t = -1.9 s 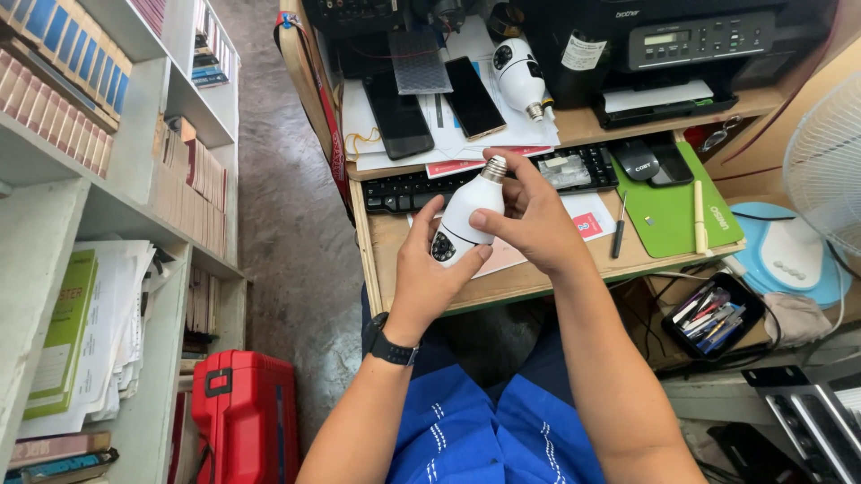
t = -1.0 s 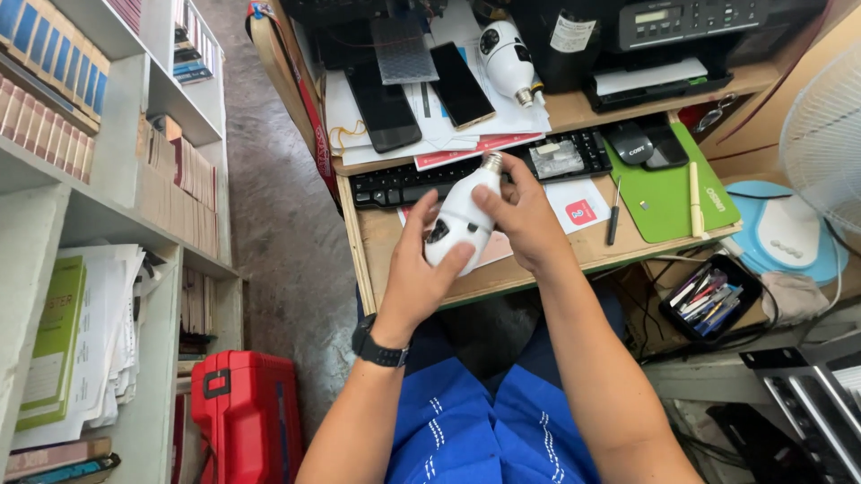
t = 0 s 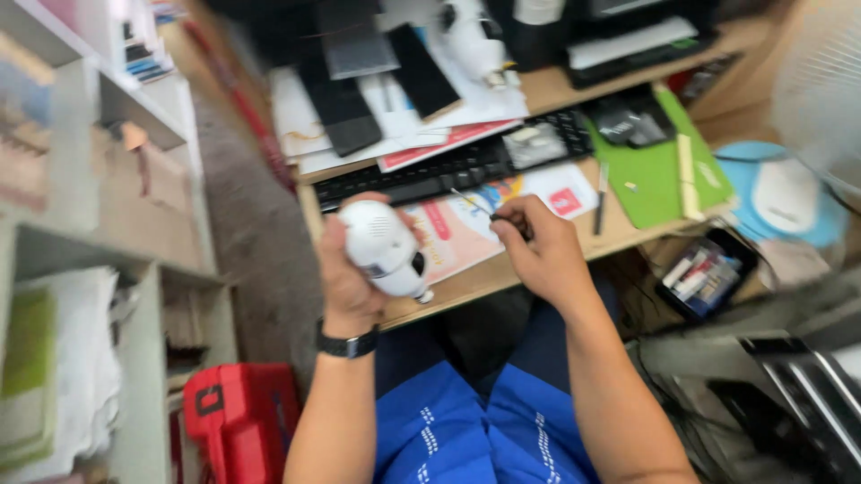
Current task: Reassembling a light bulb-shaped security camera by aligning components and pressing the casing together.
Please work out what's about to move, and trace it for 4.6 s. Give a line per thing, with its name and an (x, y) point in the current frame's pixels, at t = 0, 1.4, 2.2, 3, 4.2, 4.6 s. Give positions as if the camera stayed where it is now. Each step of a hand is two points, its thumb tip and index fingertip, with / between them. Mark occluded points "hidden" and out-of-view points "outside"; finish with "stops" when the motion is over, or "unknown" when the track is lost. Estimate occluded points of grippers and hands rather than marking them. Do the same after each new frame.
white bulb-shaped security camera: (386, 250) (384, 240) (398, 231) (406, 233) (398, 210) (397, 234)
black-handled screwdriver: (500, 219) (443, 256) (447, 244) (457, 249) (472, 225) (480, 235)
left hand: (329, 222)/(379, 197) (407, 234)/(405, 207) (390, 218)/(411, 198) (400, 228)/(415, 200) (398, 174)/(412, 178) (388, 198)/(429, 197)
right hand: (497, 224)/(499, 213) (453, 246)/(444, 273) (456, 227)/(433, 248) (442, 242)/(436, 244) (468, 227)/(455, 217) (465, 229)/(450, 220)

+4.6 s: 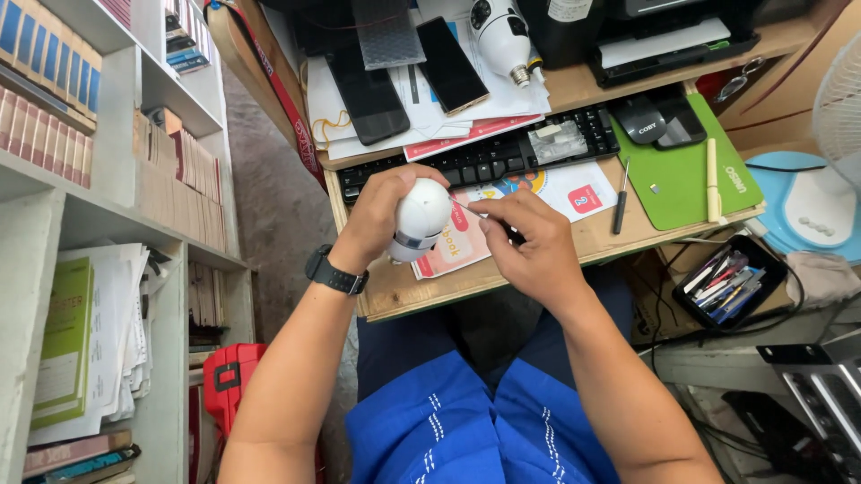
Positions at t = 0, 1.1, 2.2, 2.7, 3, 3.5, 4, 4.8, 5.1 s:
white bulb-shaped security camera: (420, 219) (429, 242) (440, 229) (441, 227) (437, 226) (433, 224) (424, 213) (425, 206) (395, 210)
black-handled screwdriver: (500, 225) (488, 255) (489, 228) (497, 224) (493, 223) (484, 221) (468, 221) (496, 214) (480, 225)
left hand: (413, 184)/(452, 186) (431, 236)/(455, 215) (440, 211)/(460, 199) (441, 211)/(459, 197) (433, 209)/(452, 194) (436, 206)/(449, 192) (433, 209)/(444, 200) (422, 190)/(434, 182) (386, 169)/(436, 165)
right hand: (486, 218)/(471, 208) (473, 240)/(467, 254) (477, 230)/(469, 216) (478, 226)/(472, 201) (477, 223)/(467, 202) (455, 225)/(453, 199) (468, 213)/(463, 218) (480, 214)/(485, 214) (474, 224)/(464, 219)

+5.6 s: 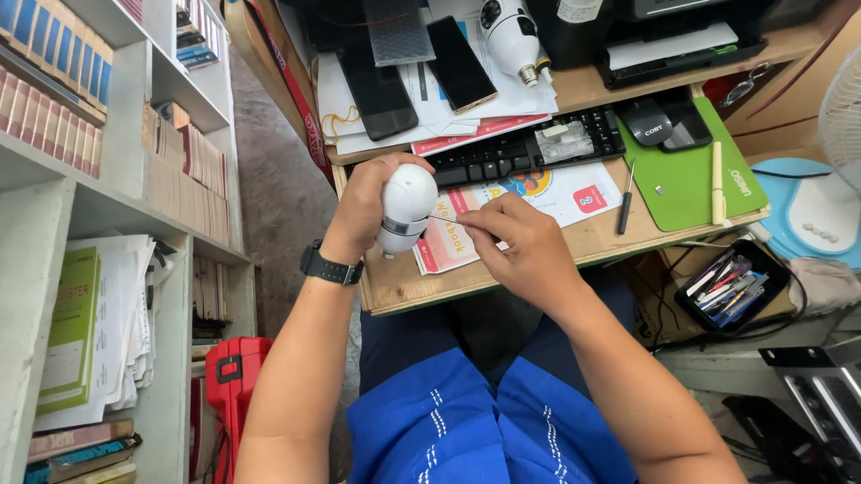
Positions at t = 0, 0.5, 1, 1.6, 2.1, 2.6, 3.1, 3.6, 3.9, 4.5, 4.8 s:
white bulb-shaped security camera: (406, 208) (436, 209) (452, 194) (450, 195) (452, 197) (452, 198) (459, 199) (386, 206) (455, 199) (425, 215) (416, 218)
black-handled screwdriver: (468, 227) (466, 238) (488, 228) (488, 223) (486, 220) (476, 218) (489, 219) (501, 219) (509, 218) (525, 215) (517, 214)
left hand: (398, 166)/(436, 167) (434, 183)/(456, 177) (446, 168)/(467, 168) (440, 171)/(460, 169) (441, 174)/(459, 174) (443, 174)/(462, 175) (453, 176)/(466, 177) (480, 225)/(468, 191) (475, 201)/(456, 191) (449, 166)/(443, 185) (427, 159)/(445, 187)
right hand: (472, 226)/(460, 222) (468, 234)/(453, 253) (475, 224)/(468, 223) (476, 213)/(475, 214) (469, 219)/(477, 214) (473, 216)/(474, 221) (472, 217)/(478, 223) (499, 226)/(500, 214) (497, 218)/(492, 210) (495, 213)/(493, 212) (492, 210)/(488, 203)

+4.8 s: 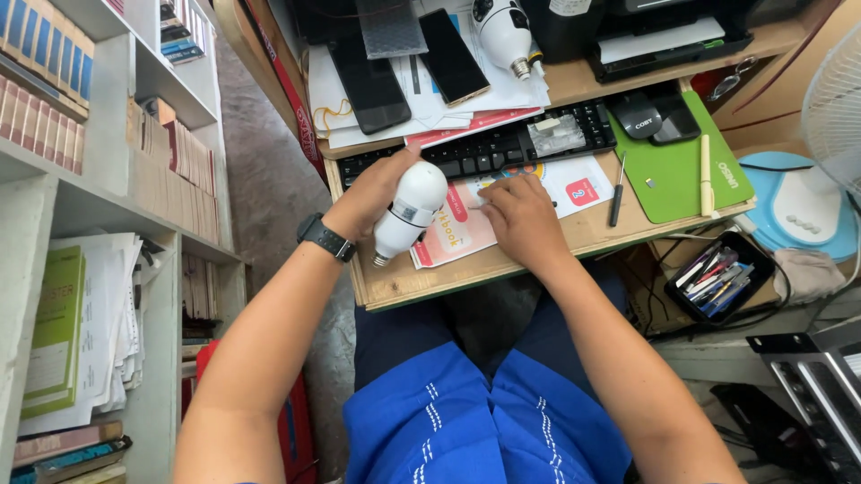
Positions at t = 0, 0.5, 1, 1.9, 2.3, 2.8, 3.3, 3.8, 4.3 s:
white bulb-shaped security camera: (410, 211) (427, 219) (423, 233) (423, 238) (448, 211) (428, 204) (431, 206) (429, 207) (410, 209)
left hand: (421, 152)/(439, 180) (434, 174)/(442, 178) (454, 186)/(457, 214) (448, 222)/(445, 198) (446, 266)/(450, 182) (442, 221)/(445, 166) (432, 193)/(447, 173) (445, 257)/(434, 167) (417, 236)/(391, 188)
right hand: (486, 203)/(482, 197) (443, 225)/(447, 166) (449, 241)/(442, 183) (443, 265)/(457, 203) (444, 228)/(468, 184) (454, 213)/(452, 174) (452, 218)/(456, 177) (462, 210)/(457, 169) (444, 219)/(445, 177)

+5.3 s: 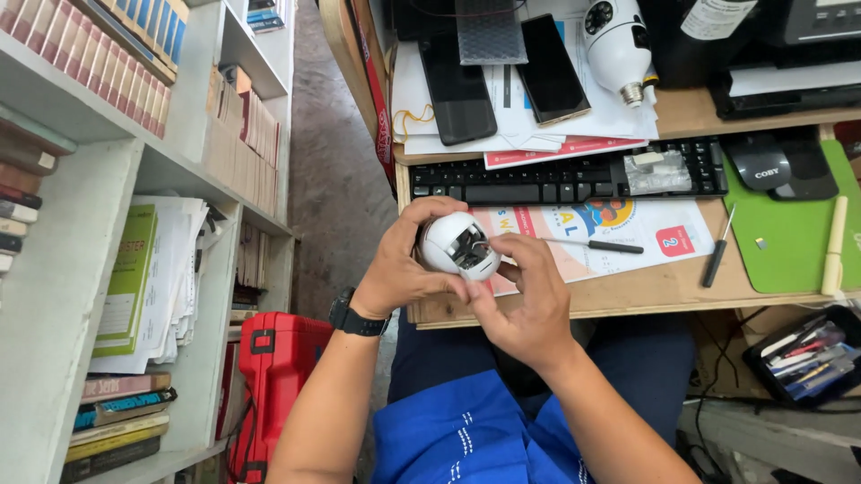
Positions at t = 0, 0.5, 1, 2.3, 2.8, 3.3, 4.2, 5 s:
black-handled screwdriver: (597, 245) (597, 245) (597, 245) (562, 290) (525, 283) (509, 259) (543, 274) (494, 248)
left hand: (470, 298)/(449, 209) (459, 305)/(453, 218) (461, 304)/(455, 220) (468, 292)/(482, 214) (452, 280)/(454, 202) (444, 282)/(456, 210) (450, 276)/(462, 203) (452, 283)/(461, 202)
right hand: (469, 282)/(497, 241) (465, 291)/(490, 249) (477, 300)/(506, 240) (546, 292)/(549, 278) (516, 285)/(523, 266) (492, 262)/(502, 248) (537, 277)/(542, 254) (483, 246)/(490, 231)

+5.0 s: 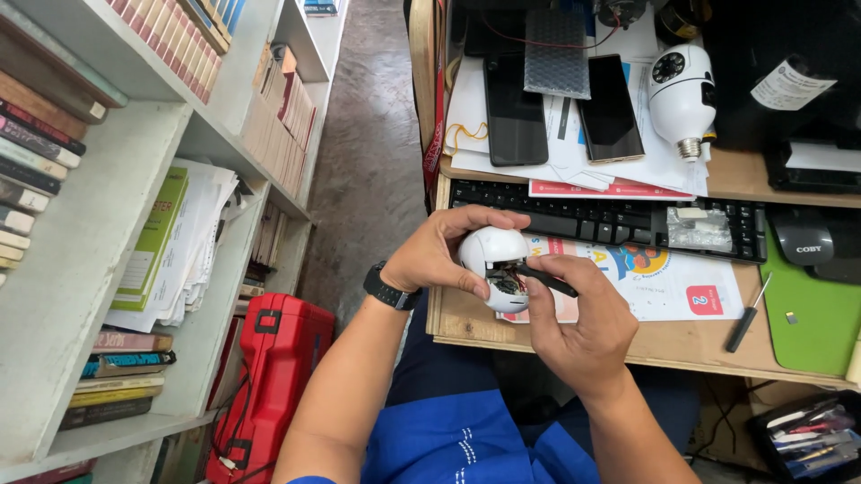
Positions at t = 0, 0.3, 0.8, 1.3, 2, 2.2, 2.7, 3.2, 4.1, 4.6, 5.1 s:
left hand: (489, 304)/(510, 225) (493, 302)/(514, 224) (495, 303)/(516, 222) (499, 303)/(519, 222) (501, 300)/(520, 220) (502, 301)/(523, 220) stops
right hand: (531, 274)/(543, 260) (529, 276)/(538, 267) (527, 275)/(531, 264) (527, 272)/(534, 261) (531, 274)/(537, 257) (524, 273)/(535, 254) (528, 271)/(533, 244) (535, 266)/(543, 236) (532, 270)/(536, 242) stops

